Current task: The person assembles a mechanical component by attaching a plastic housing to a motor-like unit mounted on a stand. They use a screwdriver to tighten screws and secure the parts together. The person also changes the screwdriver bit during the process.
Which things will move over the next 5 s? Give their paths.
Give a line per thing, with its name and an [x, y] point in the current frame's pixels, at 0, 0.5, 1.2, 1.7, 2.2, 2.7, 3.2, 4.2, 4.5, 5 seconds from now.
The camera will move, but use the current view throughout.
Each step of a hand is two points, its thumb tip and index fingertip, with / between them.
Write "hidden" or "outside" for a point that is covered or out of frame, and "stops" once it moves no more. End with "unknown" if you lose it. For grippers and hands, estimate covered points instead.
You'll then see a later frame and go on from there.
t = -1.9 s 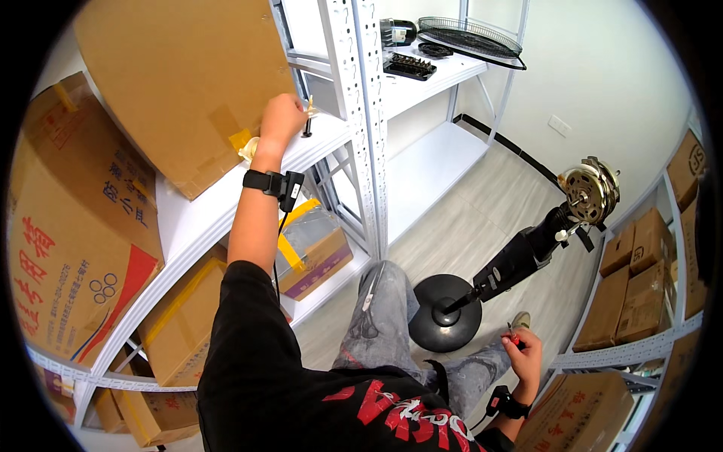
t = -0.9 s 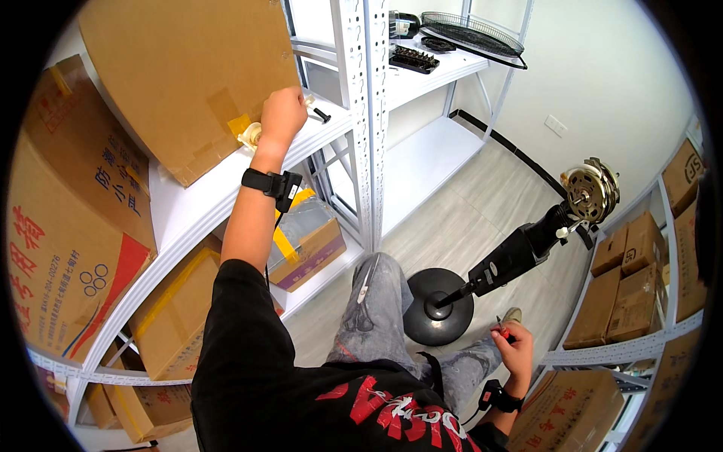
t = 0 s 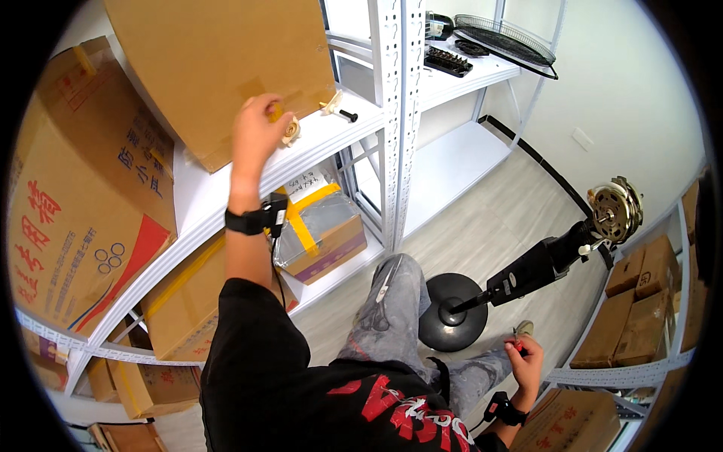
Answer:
cream plastic gearbox housing: [289, 131] [296, 123] [576, 227] [563, 200] [568, 201] [578, 204] [578, 208] [590, 218] [588, 214] [578, 214]
red-handled screwdriver: [517, 344] [520, 345] [581, 287] [572, 249] [588, 252] [597, 259] [594, 255] [592, 257] [593, 255] [578, 249]
left hand: [291, 117]/[280, 100] [304, 136]/[284, 107] [565, 242]/[572, 178] [554, 199]/[551, 163] [557, 188]/[554, 175] [576, 219]/[567, 177] [573, 222]/[567, 178] [589, 237]/[595, 204] [587, 235]/[594, 197] [576, 235]/[579, 197]
right hand: [507, 347]/[509, 344] [509, 349]/[514, 351] [571, 274]/[587, 256] [564, 242]/[575, 226] [577, 235]/[572, 224] [579, 238]/[575, 229] [577, 238]/[574, 229] [574, 243]/[573, 228] [574, 243]/[573, 227] [563, 242]/[567, 226]

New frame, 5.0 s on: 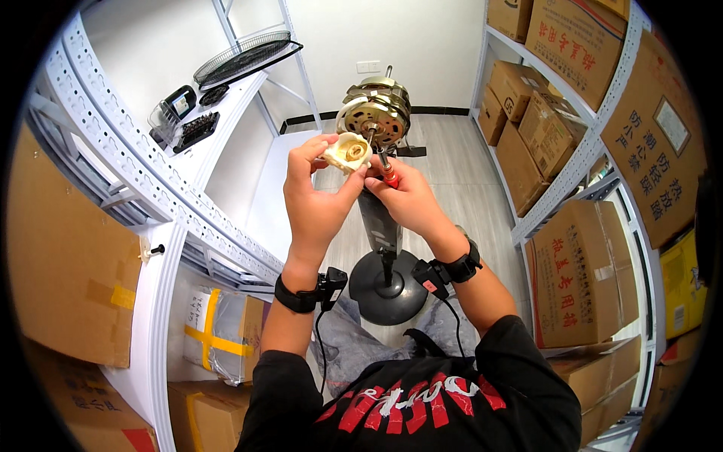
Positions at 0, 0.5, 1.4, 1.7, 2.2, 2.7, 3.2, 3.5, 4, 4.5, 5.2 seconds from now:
cream plastic gearbox housing: [349, 151] [356, 159] [376, 161] [348, 151] [331, 171] [369, 168] [365, 166] [360, 168] [350, 168] [347, 157] [355, 170]
red-handled screwdriver: [386, 169] [390, 181] [422, 196] [380, 203] [369, 217] [416, 192] [400, 186] [407, 181] [407, 178] [400, 186] [407, 179]
left hand: [361, 169]/[327, 146] [372, 179]/[335, 157] [380, 188]/[358, 158] [373, 169]/[323, 144] [347, 189]/[302, 157] [353, 197]/[336, 155] [367, 196]/[331, 144] [366, 189]/[335, 140] [331, 180]/[345, 138] [362, 181]/[323, 144] [367, 174]/[346, 144]
right hand: [366, 180]/[360, 164] [371, 190]/[368, 160] [389, 207]/[389, 152] [358, 213]/[354, 159] [365, 220]/[355, 164] [377, 204]/[374, 166] [373, 195]/[368, 166] [375, 197]/[369, 164] [379, 197]/[367, 164] [373, 199]/[366, 166] [381, 199]/[370, 175]

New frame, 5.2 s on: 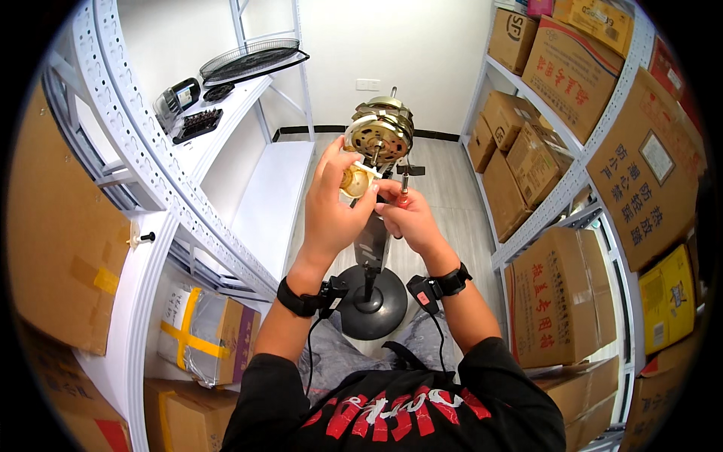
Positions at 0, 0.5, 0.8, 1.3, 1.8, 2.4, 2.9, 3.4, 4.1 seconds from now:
cream plastic gearbox housing: [357, 180] [381, 158] [375, 157] [370, 153] [383, 147] [375, 148] stops
red-handled screwdriver: [403, 193] [421, 193] [418, 177] [415, 183] [420, 181] [418, 182] [410, 184] [434, 175] [458, 136]
left hand: [369, 184]/[354, 154] [409, 164]/[368, 115] [405, 177]/[347, 114] [372, 170]/[345, 120] [377, 163]/[355, 125] [365, 169]/[371, 164] stops
right hand: [378, 210]/[369, 186] [389, 197]/[388, 177] [389, 181]/[391, 175] [383, 178]/[386, 173] [390, 178]/[397, 166] [390, 180]/[395, 172] [391, 185]/[403, 177] [399, 179]/[408, 177] [420, 143]/[442, 124]

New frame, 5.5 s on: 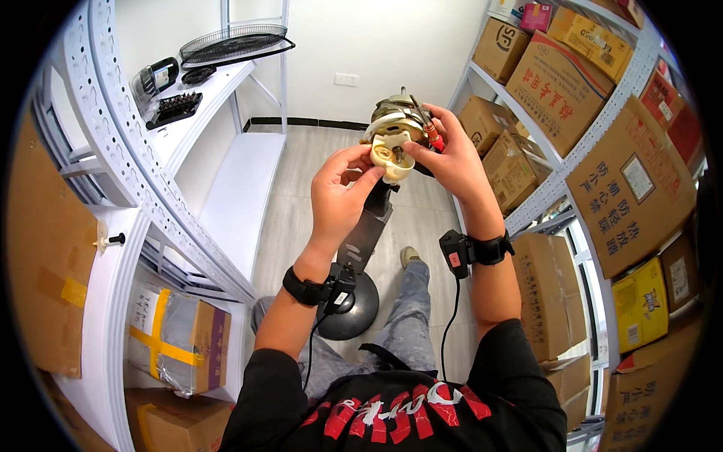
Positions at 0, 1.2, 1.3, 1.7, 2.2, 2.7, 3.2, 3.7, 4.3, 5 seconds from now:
cream plastic gearbox housing: [392, 156] [413, 160] [415, 161] [421, 161] [416, 160] [413, 157] [382, 155] [377, 154] [417, 150] [414, 170]
red-handled screwdriver: [430, 130] [447, 134] [449, 134] [452, 134] [450, 140] [471, 138] [487, 197] [423, 284] [430, 325] [480, 143]
left hand: [378, 169]/[373, 149] [384, 159]/[375, 99] [386, 159]/[379, 98] [400, 160]/[392, 106] [399, 157]/[380, 97] [397, 156]/[379, 97] [381, 153]/[366, 88] [382, 154]/[359, 92] [403, 155]/[383, 97] [396, 173]/[387, 107]
right hand: [405, 141]/[421, 112] [422, 139]/[426, 111] [423, 139]/[427, 110] [429, 140]/[428, 107] [424, 140]/[429, 110] [449, 142]/[447, 118] [459, 189]/[462, 185] [417, 296]/[425, 298] [428, 337]/[434, 336] [456, 155]/[457, 117]

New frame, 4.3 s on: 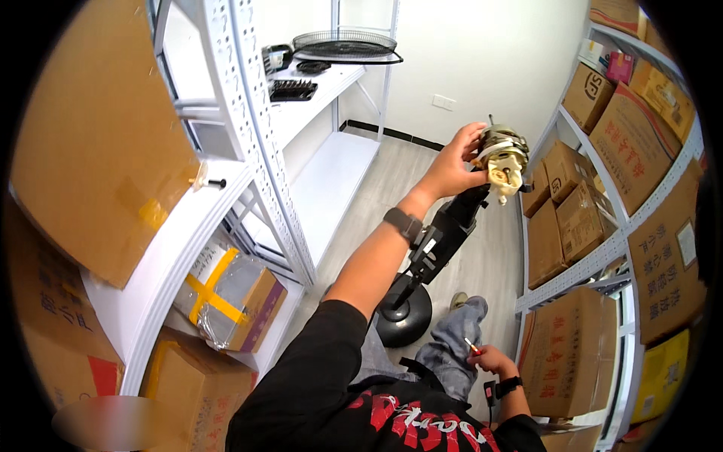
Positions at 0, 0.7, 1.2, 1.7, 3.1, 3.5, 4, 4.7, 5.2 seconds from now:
cream plastic gearbox housing: [505, 175] [500, 192] [493, 197] [491, 194] [488, 204] [488, 204] [481, 188] [481, 190] [490, 206]
red-handled screwdriver: [473, 349] [557, 179] [531, 193] [528, 196] [529, 199] [532, 199] [525, 186] [525, 188] [533, 198]
left hand: [494, 177]/[484, 124] [485, 191]/[486, 133] [482, 187]/[487, 142] [481, 181]/[491, 141] [300, 95]/[300, 94] [292, 116]/[293, 118] [289, 115]/[289, 118] [290, 111]/[291, 114] [391, 70]/[392, 73]
right hand: [469, 359]/[474, 360] [536, 185]/[541, 153] [511, 201]/[519, 160] [509, 200]/[521, 166] [510, 207]/[522, 169] [509, 205]/[523, 169] [499, 193]/[518, 156] [498, 192]/[519, 160] [510, 208]/[522, 169]

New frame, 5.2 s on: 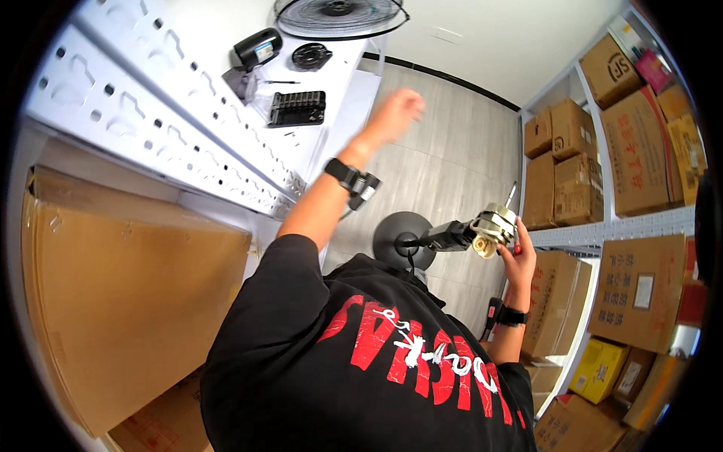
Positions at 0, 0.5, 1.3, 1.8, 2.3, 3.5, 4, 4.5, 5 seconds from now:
red-handled screwdriver: [517, 246] [516, 249] [515, 249] [509, 249] [505, 248] [514, 251] [511, 250] [525, 264] [510, 270]
small metal screw: hidden hidden [482, 204] [466, 219] [478, 229] hidden hidden hidden hidden
left hand: [416, 104]/[416, 105] [494, 236]/[499, 232] [478, 202]/[476, 198] [463, 214]/[464, 210] [474, 228]/[475, 225] [496, 258]/[496, 251] [496, 259]/[494, 252] [493, 256]/[495, 251] [492, 252]/[495, 250]
right hand: [499, 248]/[518, 219] [501, 248]/[524, 221] [499, 247]/[519, 222] [493, 245]/[518, 221] [492, 245]/[517, 222] [499, 246]/[520, 222] [499, 247]/[521, 224] [522, 272]/[527, 264] [512, 280]/[515, 269]

